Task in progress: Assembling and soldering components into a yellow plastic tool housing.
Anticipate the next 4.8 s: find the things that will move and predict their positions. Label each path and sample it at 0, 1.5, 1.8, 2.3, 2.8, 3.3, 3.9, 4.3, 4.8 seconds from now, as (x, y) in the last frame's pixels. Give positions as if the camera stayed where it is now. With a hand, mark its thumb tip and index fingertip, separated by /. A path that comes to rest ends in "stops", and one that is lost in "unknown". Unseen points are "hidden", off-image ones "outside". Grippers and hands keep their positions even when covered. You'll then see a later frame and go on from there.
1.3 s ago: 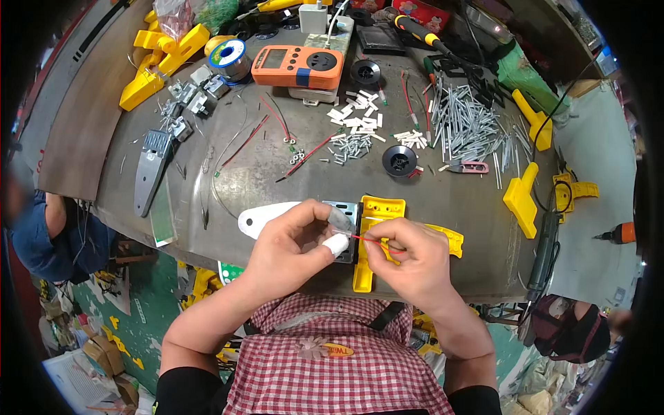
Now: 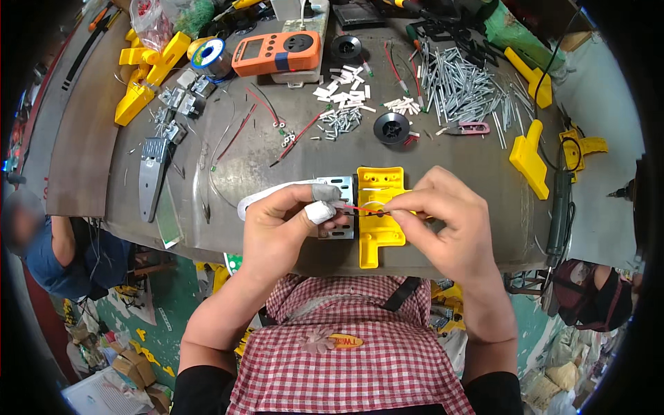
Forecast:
red indicator light with wire leads: (368, 211) (360, 210) (353, 213) (362, 210) (359, 226) (407, 145) (430, 159) (444, 170) (462, 183)
green indicator light with wire leads: (418, 85) (418, 85) (418, 85) (418, 85) (418, 85) (418, 85) (432, 112) (442, 134) (455, 165)
left hand: (324, 205)/(333, 191) (336, 222)/(334, 195) (341, 227)/(337, 201) (343, 224)/(338, 206) (337, 241)/(342, 225) (238, 231)/(242, 220) (360, 193)/(383, 151) (348, 206)/(347, 196) (343, 260)/(359, 239)
right hand: (400, 214)/(399, 202) (377, 215)/(390, 212) (371, 220)/(384, 215) (375, 231)/(369, 205) (370, 244)/(356, 203) (424, 160)/(422, 157) (428, 147)/(431, 132) (436, 199)/(438, 194) (437, 191)/(432, 184)

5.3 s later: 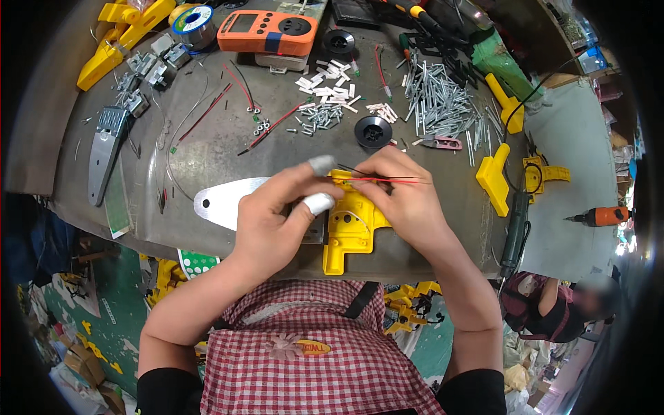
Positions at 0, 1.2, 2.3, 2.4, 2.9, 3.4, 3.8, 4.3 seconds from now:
yellow tool housing with metal heating plate: (349, 221) (351, 206) (350, 216) (360, 217) (343, 249) (327, 256) (325, 270) (340, 241)
red indicator light with wire leads: (373, 179) (425, 159) (386, 181) (387, 178) (268, 290) (262, 295) (255, 317) (262, 268)
green indicator light with wire leads: (394, 182) (420, 174) (393, 193) (395, 205) (317, 313) (320, 310) (331, 287) (341, 265)
left hand: (322, 202)/(326, 170) (332, 224)/(297, 143) (353, 221)/(329, 149) (352, 216)/(335, 155) (325, 265)/(323, 214) (319, 285)/(319, 234) (310, 287)/(309, 261) (308, 244)/(312, 218)
right hand: (361, 186)/(365, 176) (408, 163)/(395, 167) (376, 187)/(379, 180) (373, 189)/(375, 181) (408, 293)/(392, 253) (391, 305)/(379, 262) (375, 320)/(369, 280) (404, 280)/(393, 245)

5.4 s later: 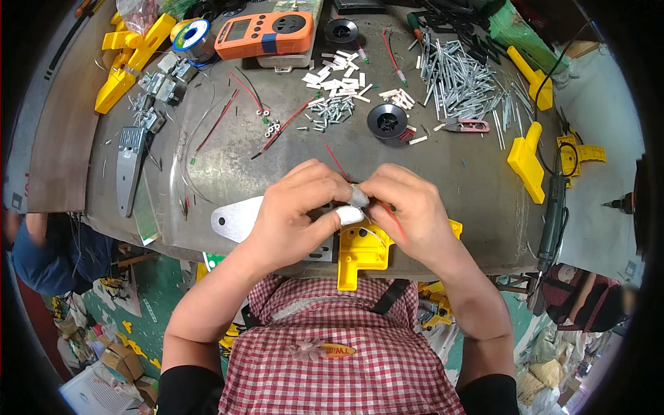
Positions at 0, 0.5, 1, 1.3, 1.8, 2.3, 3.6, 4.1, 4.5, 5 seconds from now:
red indicator light with wire leads: (348, 177) (345, 178) (338, 172) (339, 169) (336, 165) (336, 166) (331, 166) stops
green indicator light with wire leads: (392, 216) (404, 201) (382, 200) (384, 200) (387, 207) (367, 199) hidden hidden (359, 231) (366, 221)
left hand: (346, 212)/(348, 196) (339, 192)/(329, 150) (335, 188)/(314, 145) (335, 189)/(311, 147) (304, 184)/(305, 153) (306, 199)/(309, 190) (305, 209)/(302, 191) (309, 190)/(309, 186) (306, 85)/(319, 69) (302, 89)/(314, 71)
right hand: (369, 202)/(370, 195) (360, 196)/(361, 183) (359, 196)/(358, 190) (358, 198)/(359, 193) (347, 201)/(351, 194) (343, 203)/(343, 193) (329, 208)/(334, 198) (331, 210)/(341, 206) (333, 214)/(333, 198) (334, 213)/(337, 204)

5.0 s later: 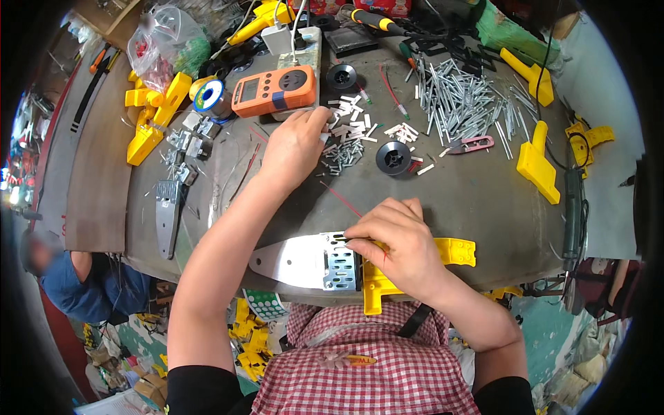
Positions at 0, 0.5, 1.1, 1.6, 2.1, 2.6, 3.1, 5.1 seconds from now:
green indicator light with wire leads: (386, 250) (388, 249) (379, 232) (386, 242) (393, 251) stops
white insulating sleeve: (326, 135) (322, 221) (331, 227) (334, 231) hidden hidden hidden hidden
black power cord: hidden hidden hidden hidden hidden (606, 211) (550, 202) (537, 215)
left hand: (317, 136)/(325, 118) (315, 224)/(308, 192) (331, 239)/(328, 206) (312, 239)/(319, 230) (302, 276)/(273, 220) (468, 350)/(496, 302) (445, 204)/(458, 168) (422, 234)/(419, 176)
right hand: (355, 246)/(356, 237) (354, 234)/(358, 228) (358, 238)/(363, 230) (355, 243)/(358, 237) (579, 227)/(585, 228) (612, 216)/(601, 202) (468, 223)/(468, 207) (438, 234)/(440, 216)

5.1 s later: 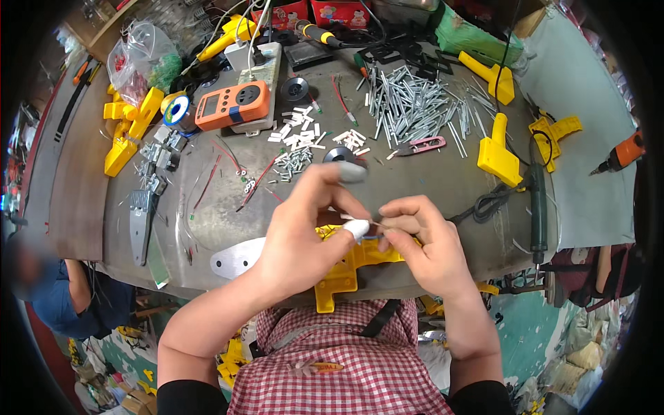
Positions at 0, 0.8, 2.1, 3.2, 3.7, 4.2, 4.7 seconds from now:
red indicator light with wire leads: (278, 197) (278, 197) (299, 247) (311, 243) (318, 238) (319, 236) (310, 240)
black power cord: (486, 205) (494, 212) (435, 211) (447, 204) (432, 210) (433, 212) (422, 219)
left hand: (361, 231)/(355, 175) (336, 238)/(356, 217) (296, 253)/(295, 238) (309, 250)/(306, 210) (309, 247)/(296, 205) (311, 248)/(304, 218) (316, 252)/(307, 231)
right hand: (381, 231)/(382, 213) (401, 239)/(390, 221) (314, 254)/(323, 249) (342, 225)/(347, 215) (337, 219)/(338, 216) (336, 230)/(340, 230) (325, 232)/(330, 237)

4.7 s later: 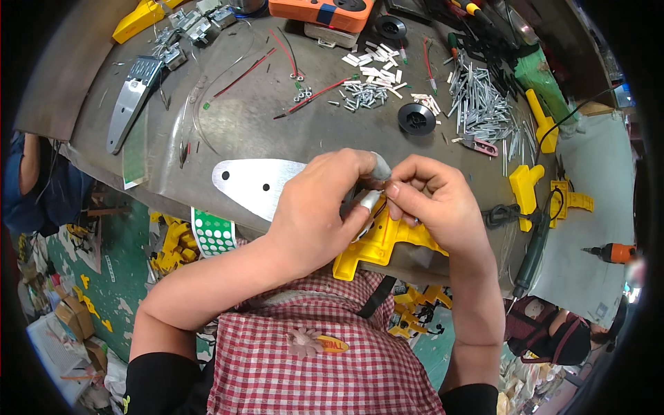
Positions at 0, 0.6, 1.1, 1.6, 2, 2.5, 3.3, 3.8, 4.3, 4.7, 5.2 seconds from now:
black power cord: (498, 216) (500, 212) (489, 215) (486, 211) (487, 213) (489, 212) (510, 209) (515, 214) (519, 217) stops
left hand: (363, 204)/(373, 176) (364, 195)/(362, 146) (371, 195)/(377, 132) (374, 190)/(374, 130) (367, 191)/(372, 121) (368, 190)/(372, 122) (367, 259)/(395, 225) (399, 169)/(403, 150) (383, 154)/(411, 147) (400, 168)/(421, 154) (402, 165)/(400, 138)
right hand: (390, 186)/(387, 193) (390, 193)/(392, 180) (399, 204)/(393, 184) (395, 192)/(391, 174) (389, 193)/(389, 185) (390, 195)/(392, 181) (425, 170)/(419, 159) (406, 179)/(403, 169) (403, 181)/(396, 171) (404, 179)/(399, 171) (412, 184)/(414, 175)

